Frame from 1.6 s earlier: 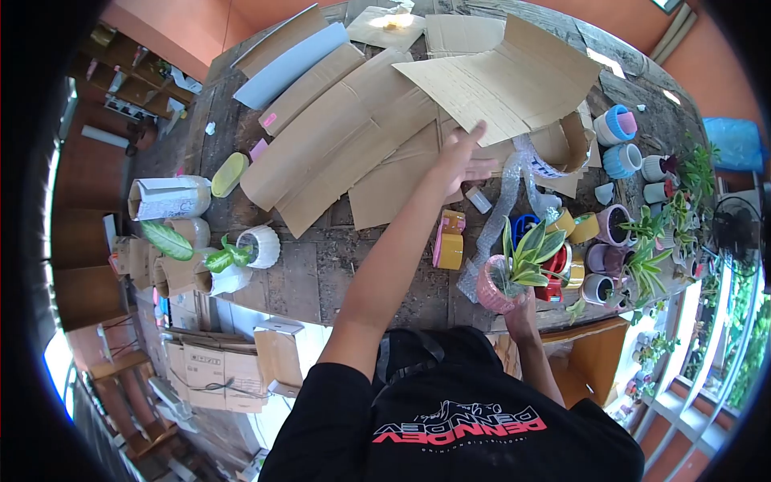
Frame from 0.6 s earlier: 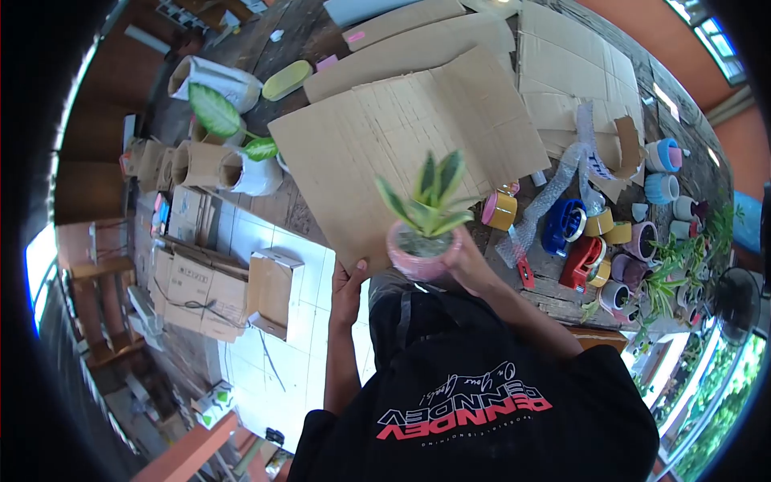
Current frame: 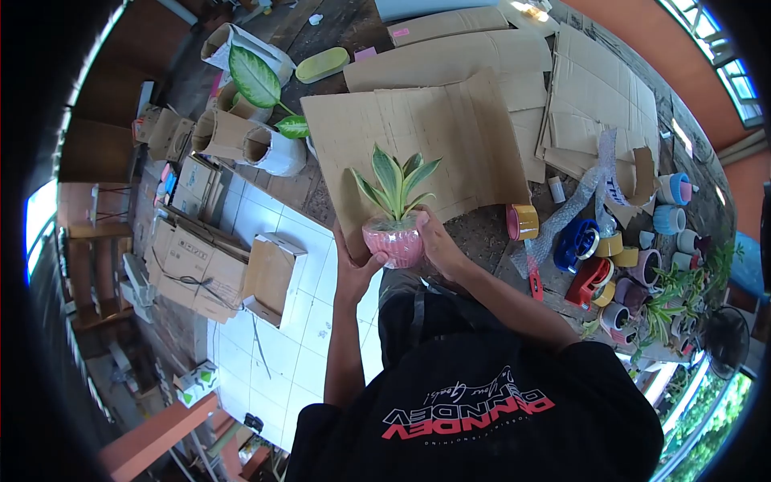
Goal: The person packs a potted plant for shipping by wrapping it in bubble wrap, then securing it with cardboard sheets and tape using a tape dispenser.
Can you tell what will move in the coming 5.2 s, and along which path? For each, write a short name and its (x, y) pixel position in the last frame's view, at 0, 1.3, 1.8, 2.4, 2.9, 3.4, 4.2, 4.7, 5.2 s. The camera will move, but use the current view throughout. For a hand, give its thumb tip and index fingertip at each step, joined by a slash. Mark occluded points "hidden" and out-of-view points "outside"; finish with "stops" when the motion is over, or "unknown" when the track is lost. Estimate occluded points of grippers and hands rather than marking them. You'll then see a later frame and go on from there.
creased brown cardboard sheet: (416, 151) (437, 175) (437, 167) (437, 172) (439, 174) (438, 174) (444, 177) stops
pink tape dispenser: (513, 221) (513, 221) (513, 221) (513, 221) (513, 221) (513, 221) (513, 221) (519, 203) (553, 185)
brown packing tape roll: (524, 222) (524, 222) (524, 222) (524, 222) (524, 222) (524, 222) (524, 222) (528, 223) (539, 209)
left hand: (385, 251)/(358, 216) (403, 236)/(367, 214) (406, 234)/(380, 225) (404, 230)/(376, 216) (402, 222)/(380, 216) (390, 218)/(380, 215) (408, 225)/(381, 216) (411, 226)/(371, 219) (417, 228)/(385, 229)
right hand: (419, 212)/(400, 213) (409, 211)/(399, 228) (404, 216)/(406, 223) (401, 245)/(407, 216) (402, 251)/(409, 214) (399, 256)/(409, 212) (523, 261)/(519, 268) (529, 217)/(531, 206) (546, 199)/(548, 185)

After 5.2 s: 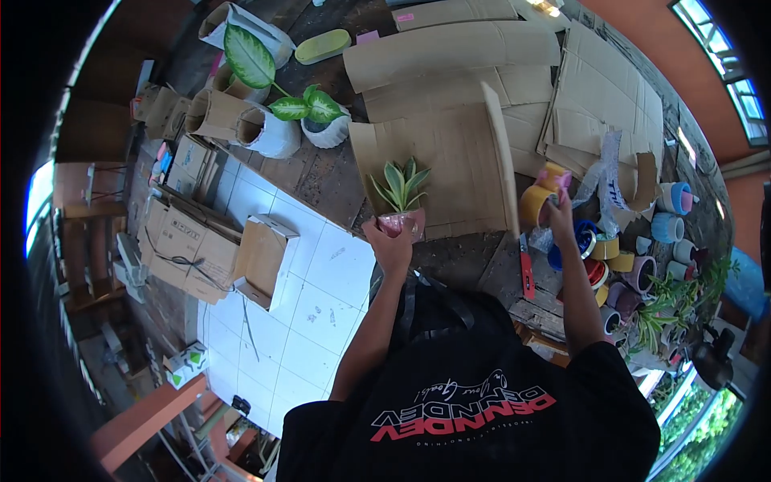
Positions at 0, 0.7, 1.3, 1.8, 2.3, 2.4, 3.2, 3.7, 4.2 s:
snake plant in pink pot: (401, 211) (397, 198) (401, 192) (401, 198) (405, 164) (406, 164) (413, 168) (400, 205) (399, 206)
pink tape dispenser: (553, 183) (392, 189) (442, 200) (392, 195) (343, 206) (343, 207) (356, 213) (365, 182) (367, 191)
brown packing tape roll: (537, 206) (415, 218) (426, 206) (399, 218) hidden hidden hidden (411, 204) (389, 214)
left hand: (410, 217)/(377, 217) (415, 207)/(383, 198) (412, 204)/(377, 193) (409, 212)/(379, 194) (409, 212)/(378, 205) (409, 213)/(375, 208) (412, 220)/(383, 204) stops
right hand: (544, 196)/(548, 183) (425, 213)/(430, 177) (440, 214)/(453, 185) (418, 207)/(429, 169) (379, 215)/(370, 190) (377, 215)/(373, 195) (388, 224)/(386, 199) (426, 162)/(411, 176) (401, 193)/(406, 170)

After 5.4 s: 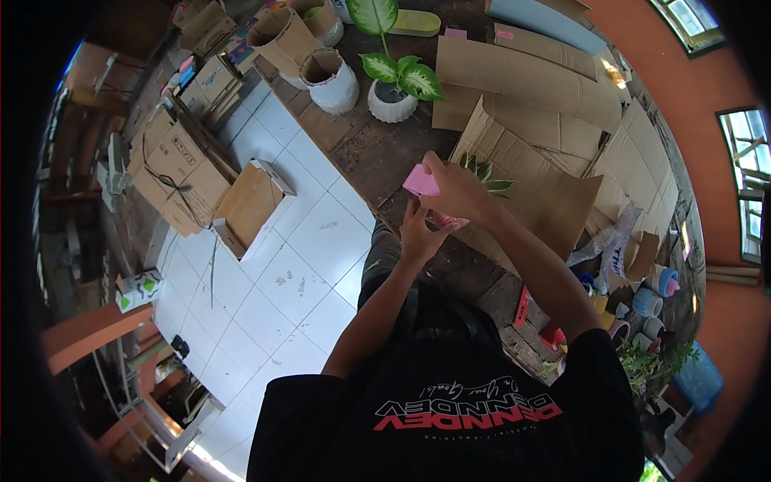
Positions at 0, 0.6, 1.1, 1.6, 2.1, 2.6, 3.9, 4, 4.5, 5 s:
creased brown cardboard sheet: (525, 186) (525, 186) (533, 200) (537, 195) (534, 202) stops
snake plant in pink pot: (464, 199) (478, 178) (484, 185) (487, 185) (481, 193) (484, 200) (479, 189) (480, 192) stops
pink tape dispenser: (422, 182) (435, 192) (465, 210) (476, 213) (502, 232) (526, 252) (518, 238) (513, 234) (504, 236) (501, 233)
left hand: (455, 227)/(437, 202) (451, 228)/(439, 204) (458, 230)/(446, 203) (467, 226)/(453, 188) (473, 223)/(460, 190) (481, 223)/(466, 191) (495, 211)/(453, 174) (497, 213)/(456, 173) (500, 218)/(465, 176) (498, 220)/(464, 180)
right hand: (427, 198)/(431, 169) (442, 213)/(447, 183) (474, 238)/(479, 204) (488, 242)/(493, 211) (512, 263)/(509, 227) (533, 283)/(529, 252) (517, 265)/(512, 235) (510, 257)/(508, 232) (496, 244)/(499, 227) (492, 247)/(497, 222)

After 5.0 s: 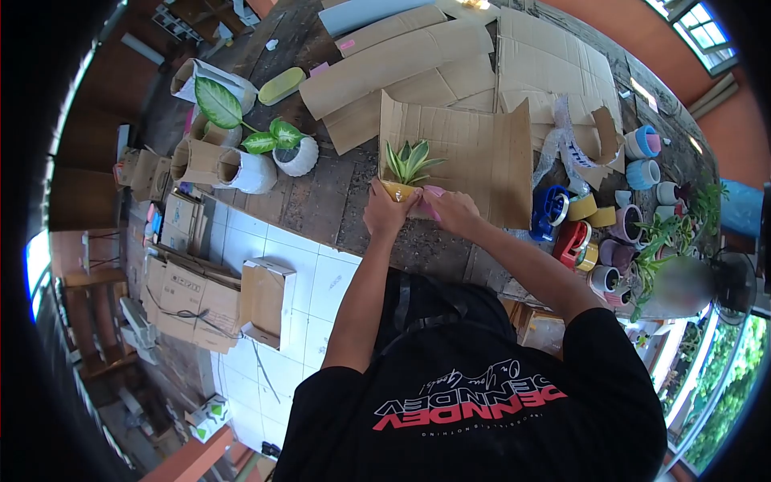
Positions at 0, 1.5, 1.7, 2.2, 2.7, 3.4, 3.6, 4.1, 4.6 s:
pink tape dispenser: (430, 202) (465, 227) (458, 225) (436, 252) (411, 263) (415, 262) stops
brown packing tape roll: hidden (451, 247) (440, 248) (405, 275) (362, 299) (346, 286) (372, 292) (406, 280) (473, 281)
left hand: (421, 194)/(377, 180) (424, 233)/(402, 215) (426, 245)/(425, 240) (390, 265)/(395, 262) (348, 286)/(354, 282) (333, 285)/(330, 266) (355, 286)/(359, 276) (393, 281)/(403, 277) (476, 270)/(479, 254)
right hand: (437, 219)/(427, 195) (473, 239)/(460, 235) (454, 252)/(454, 238) (434, 270)/(449, 252) (413, 265)/(425, 262) (421, 256)/(448, 237) (338, 312)/(353, 262) (384, 308)/(413, 265) (474, 304)/(498, 257)

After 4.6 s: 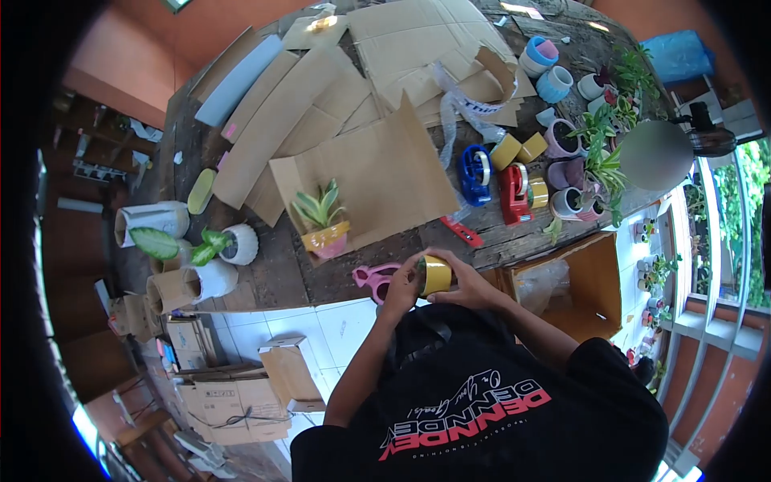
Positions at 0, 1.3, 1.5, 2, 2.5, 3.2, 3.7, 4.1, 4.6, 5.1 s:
brown packing tape roll: (434, 276) (520, 119) stops
brown packing tape roll: (531, 148) (531, 148) (531, 148) (531, 148) (534, 139) (491, 220) (455, 253) (451, 273) (467, 262) (486, 247)
left hand: (425, 267)/(424, 250) (397, 263)/(395, 258) (403, 263)/(401, 258) (412, 259)/(409, 254) (410, 263)/(407, 258) (475, 213)/(476, 226) (458, 262)/(458, 240) (440, 283)/(455, 273) (455, 294)/(461, 267) (467, 278)/(483, 249)
right hand: (432, 301)/(432, 248) (518, 164)/(517, 162) (525, 191)/(523, 192) (531, 182)/(544, 167) (534, 144)/(534, 141) (519, 178)/(487, 188) (470, 222)/(440, 236) (472, 272)/(431, 237) (482, 271)/(444, 224) (503, 271)/(466, 210)

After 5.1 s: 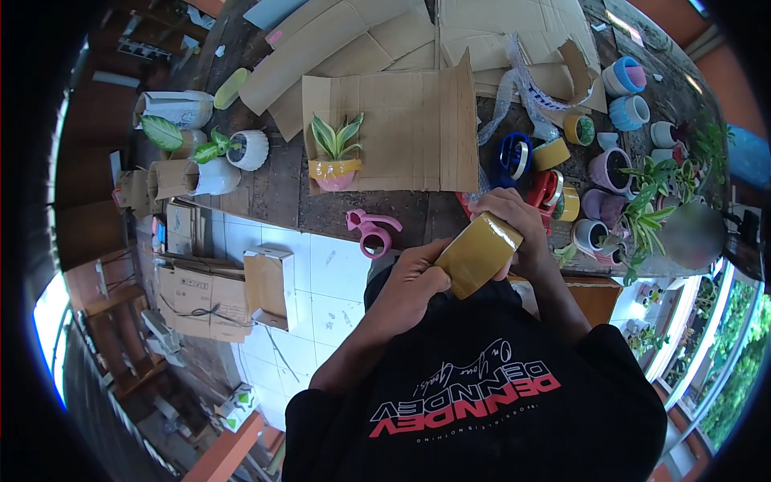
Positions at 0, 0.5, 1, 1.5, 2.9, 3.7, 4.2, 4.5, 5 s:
brown packing tape roll: (478, 254) (480, 228) (448, 236) (446, 246) (444, 260) (445, 233) (448, 259) (444, 255) (414, 252)
left hand: (442, 279)/(474, 254) (472, 272)/(480, 234) (426, 227)/(454, 233) (454, 257)/(450, 255) (417, 256)/(450, 263) (440, 291)/(446, 254) (451, 290)/(460, 260) (451, 314)/(459, 280) (411, 251)/(421, 249)
right hand: (483, 290)/(474, 204) (512, 218)/(471, 188) (485, 219)/(449, 197) (446, 280)/(443, 209) (462, 310)/(453, 202) (475, 263)/(441, 179) (459, 265)/(446, 221) (451, 237)/(429, 209) (440, 245)/(431, 224)

